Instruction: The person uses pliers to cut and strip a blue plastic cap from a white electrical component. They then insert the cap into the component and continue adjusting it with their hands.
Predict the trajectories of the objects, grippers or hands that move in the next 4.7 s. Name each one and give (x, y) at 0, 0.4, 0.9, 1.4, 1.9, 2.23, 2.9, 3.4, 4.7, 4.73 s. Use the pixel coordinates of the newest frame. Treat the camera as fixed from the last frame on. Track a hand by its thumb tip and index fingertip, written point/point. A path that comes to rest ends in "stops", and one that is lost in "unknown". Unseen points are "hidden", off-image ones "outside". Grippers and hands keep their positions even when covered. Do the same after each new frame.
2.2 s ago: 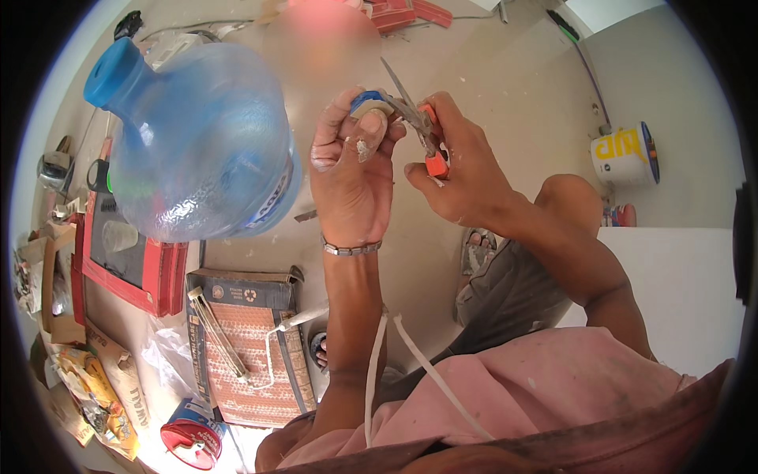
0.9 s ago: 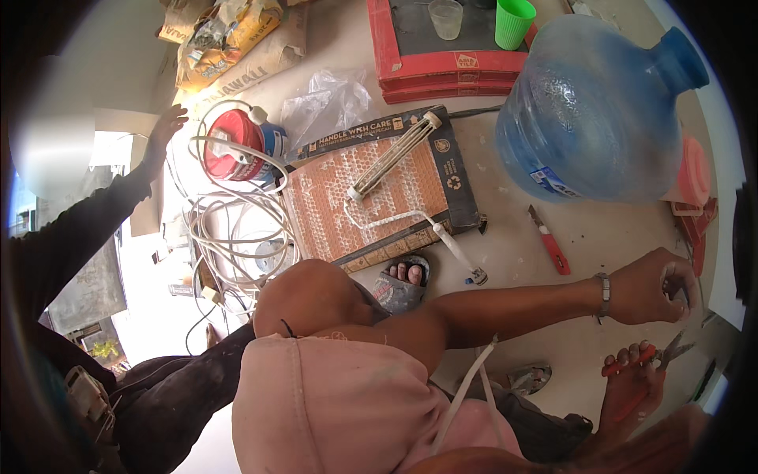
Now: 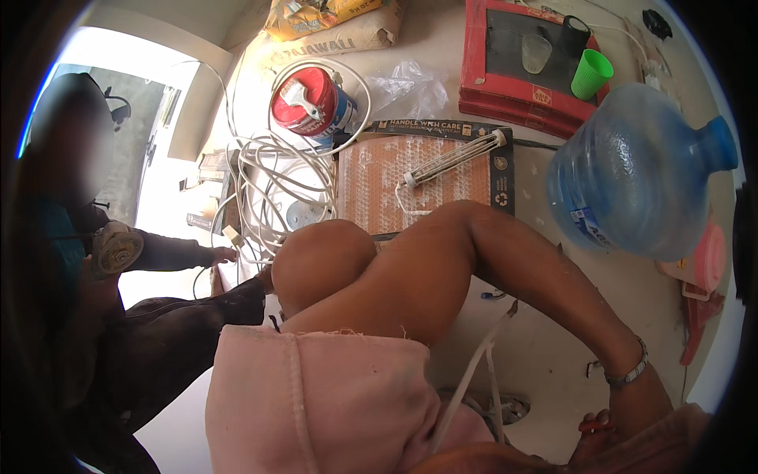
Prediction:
orange-handled cutting pliers: (619, 413) (615, 414) (604, 361) (596, 365) (592, 356) (576, 366) (585, 362) stops
white power cable with plug: (288, 172) (288, 172) (259, 173) (275, 139) (304, 107) (339, 46) (323, 40) (390, 39) (469, 57) (470, 56)
left hand: (627, 410)/(622, 414) (426, 146)/(429, 148) (245, 116)/(238, 122) (227, 51)/(221, 55) outside outside (491, 68)/(481, 52) outside (422, 69)/(422, 63) (422, 68)/(422, 62)
right hand: (633, 423)/(625, 409) (618, 416)/(604, 403) (597, 357)/(603, 363) (584, 364)/(606, 366) (580, 355)/(602, 356) (574, 359)/(593, 358) outside outside outside outside

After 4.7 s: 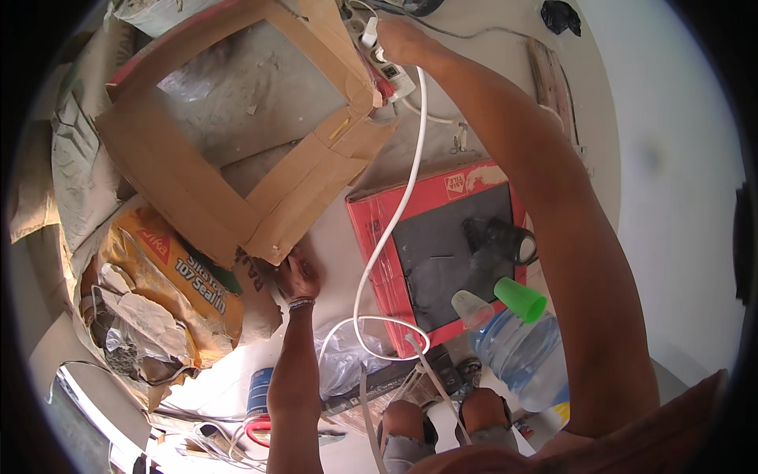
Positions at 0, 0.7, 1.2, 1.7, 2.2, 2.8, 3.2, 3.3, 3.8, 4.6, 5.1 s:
orange-handled cutting pliers: (518, 351) (518, 351) (518, 351) (518, 351) (518, 351) (518, 351) (518, 351) (518, 351) (519, 353) (501, 399) (501, 401)
small white component with blue plastic cap: hidden hidden hidden hidden hidden hidden hidden (419, 434) (516, 400) (509, 393) (507, 399)
white power cable with plug: (373, 258) (369, 253) (359, 253) (347, 276) (425, 354) stops
left hand: (304, 262)/(297, 251) (303, 262)/(297, 247) (302, 261)/(296, 247) (299, 255)/(296, 244) (244, 206)/(237, 194) (379, 444)/(373, 445) (393, 440)/(384, 435) (424, 434)/(418, 426) (518, 403)/(519, 394) (506, 398)/(508, 390) (505, 402)/(509, 396)
right hand: (385, 48)/(384, 38) (378, 52)/(385, 44) (375, 34)/(385, 30) (374, 87)/(374, 73) (479, 415)/(481, 410) (548, 419)/(552, 415) (562, 370)/(574, 360) (537, 366)/(554, 355) (511, 358)/(520, 353) (492, 402)/(501, 396) (492, 404)/(503, 398)

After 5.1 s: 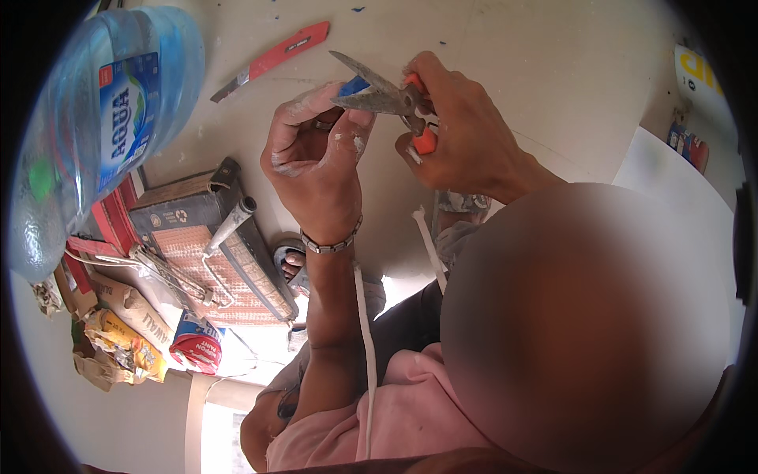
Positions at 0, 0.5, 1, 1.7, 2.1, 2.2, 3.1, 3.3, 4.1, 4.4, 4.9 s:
orange-handled cutting pliers: (406, 104) (405, 108) (410, 110) (403, 110) (411, 115) (424, 104) (416, 105) (435, 76) (408, 113) (425, 93) (411, 114)
small white component with blue plastic cap: (353, 91) (360, 102) (365, 117) (358, 114) (366, 128) (349, 115) (364, 113) (342, 102) (361, 110) (346, 113) (362, 118)
left hand: (350, 110)/(327, 83) (357, 125)/(330, 96) (351, 130)/(331, 94) (350, 132)/(339, 94) (353, 142)/(341, 96) (343, 131)/(334, 88) (350, 127)/(336, 85) (340, 112)/(331, 69) (352, 142)/(334, 91) (342, 135)/(328, 90) (343, 146)/(337, 99)
right hand: (411, 133)/(411, 88) (401, 147)/(409, 97) (406, 145)/(409, 98) (407, 145)/(407, 97) (411, 143)/(413, 105) (414, 138)/(413, 97) (404, 136)/(422, 99) (404, 127)/(421, 94) (405, 147)/(416, 109) (418, 135)/(423, 95) (406, 147)/(408, 106)

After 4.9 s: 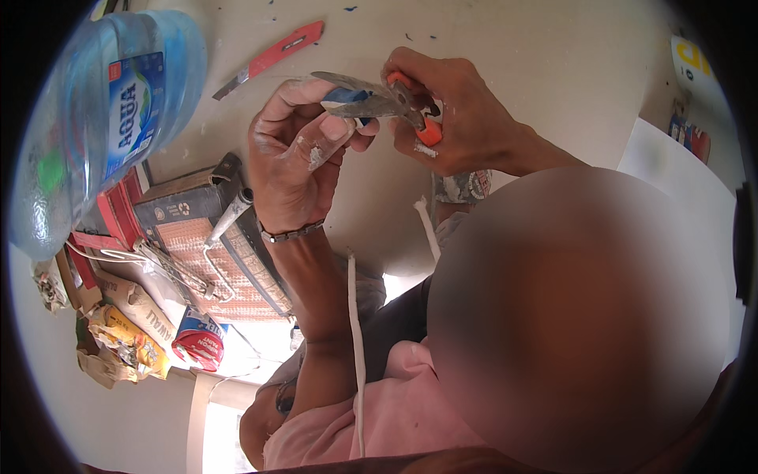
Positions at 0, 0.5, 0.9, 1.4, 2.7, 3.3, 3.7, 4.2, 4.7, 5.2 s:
orange-handled cutting pliers: (400, 102) (407, 80) (399, 91) (411, 78) (388, 96) (396, 89) (394, 97) (391, 86) (395, 94) (392, 86)
small white component with blue plastic cap: (345, 100) (336, 87) (347, 90) (338, 84) (337, 91) (338, 91) (336, 93) (332, 83) (328, 99) (332, 87)
left hand: (327, 125)/(322, 84) (327, 101)/(315, 70) (336, 113)/(315, 78) (327, 101)/(315, 61) (324, 115)/(311, 78) (320, 113)/(314, 72) (318, 117)/(309, 76) (321, 99)/(305, 66) (318, 115)/(301, 80) (319, 109)/(305, 69)
right hand: (395, 132)/(394, 92) (397, 116)/(398, 70) (396, 123)/(401, 78) (398, 122)/(402, 78) (390, 134)/(389, 87) (391, 128)/(392, 80) (394, 130)/(397, 89) (392, 122)/(388, 72) (402, 115)/(400, 74) (399, 120)/(393, 78)

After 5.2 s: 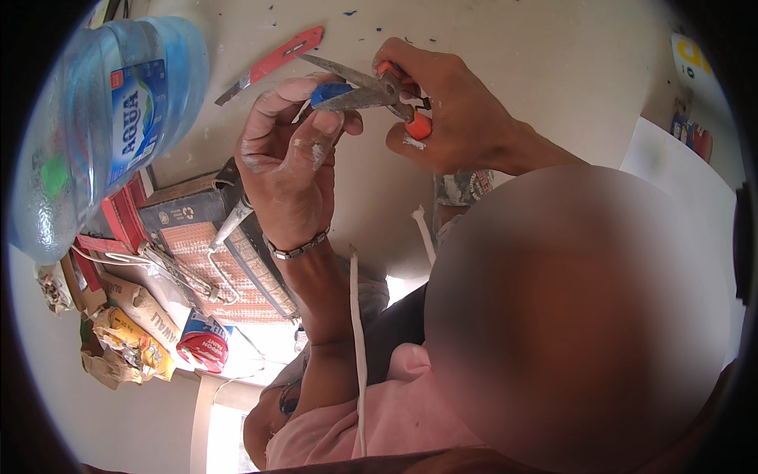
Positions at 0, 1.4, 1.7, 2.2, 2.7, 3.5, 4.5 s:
orange-handled cutting pliers: (391, 91) (407, 63) (390, 80) (393, 88) (383, 84) (388, 80) (395, 65)
small white component with blue plastic cap: (330, 95) (316, 88) (327, 82) (318, 93) (322, 88) (338, 82) (317, 93)
left hand: (318, 117)/(304, 76) (312, 104)/(297, 70) (319, 105)/(308, 69) (312, 117)/(297, 79) (311, 103)/(296, 75) (340, 109)/(308, 79) (315, 113)/(295, 73)
right hand: (399, 125)/(392, 84) (391, 110)/(399, 68) (391, 111)/(394, 64) (399, 112)/(403, 71) (384, 119)/(382, 67) (389, 112)/(387, 59) (390, 116)/(388, 65)

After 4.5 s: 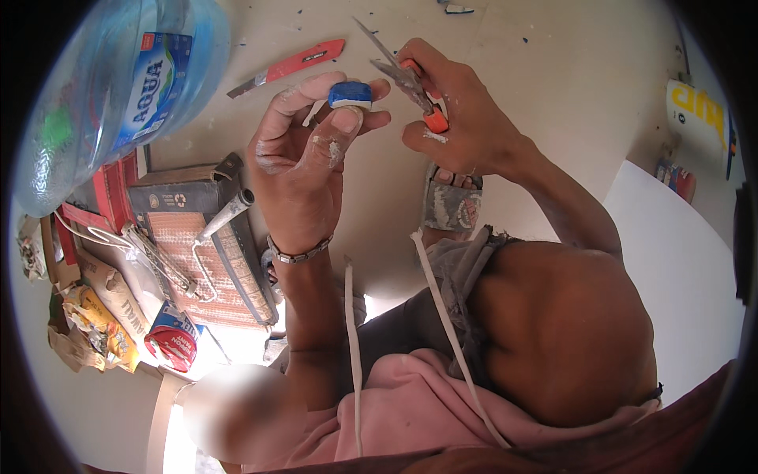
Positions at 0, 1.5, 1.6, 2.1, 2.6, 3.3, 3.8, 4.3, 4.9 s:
orange-handled cutting pliers: (415, 85) (401, 106) (403, 112) (417, 76) (431, 74) (397, 88) (404, 95) (395, 95) (415, 88)
small white component with blue plastic cap: (349, 96) (346, 103) (345, 109) (334, 94) (320, 85) (341, 81) (334, 98) stops
left hand: (344, 113)/(333, 73) (333, 133)/(317, 89) (328, 140)/(312, 98) (314, 114)/(303, 62) (287, 101)/(292, 62) (340, 100)/(312, 74) (329, 112)/(301, 83) (328, 115)/(303, 77) (331, 119)/(304, 76)
right hand: (402, 132)/(408, 84) (408, 133)/(402, 85) (410, 134)/(406, 89) (386, 138)/(399, 102) (402, 91)/(401, 109) (409, 114)/(409, 70) (416, 127)/(413, 89) (411, 117)/(406, 79) (411, 121)/(405, 87)

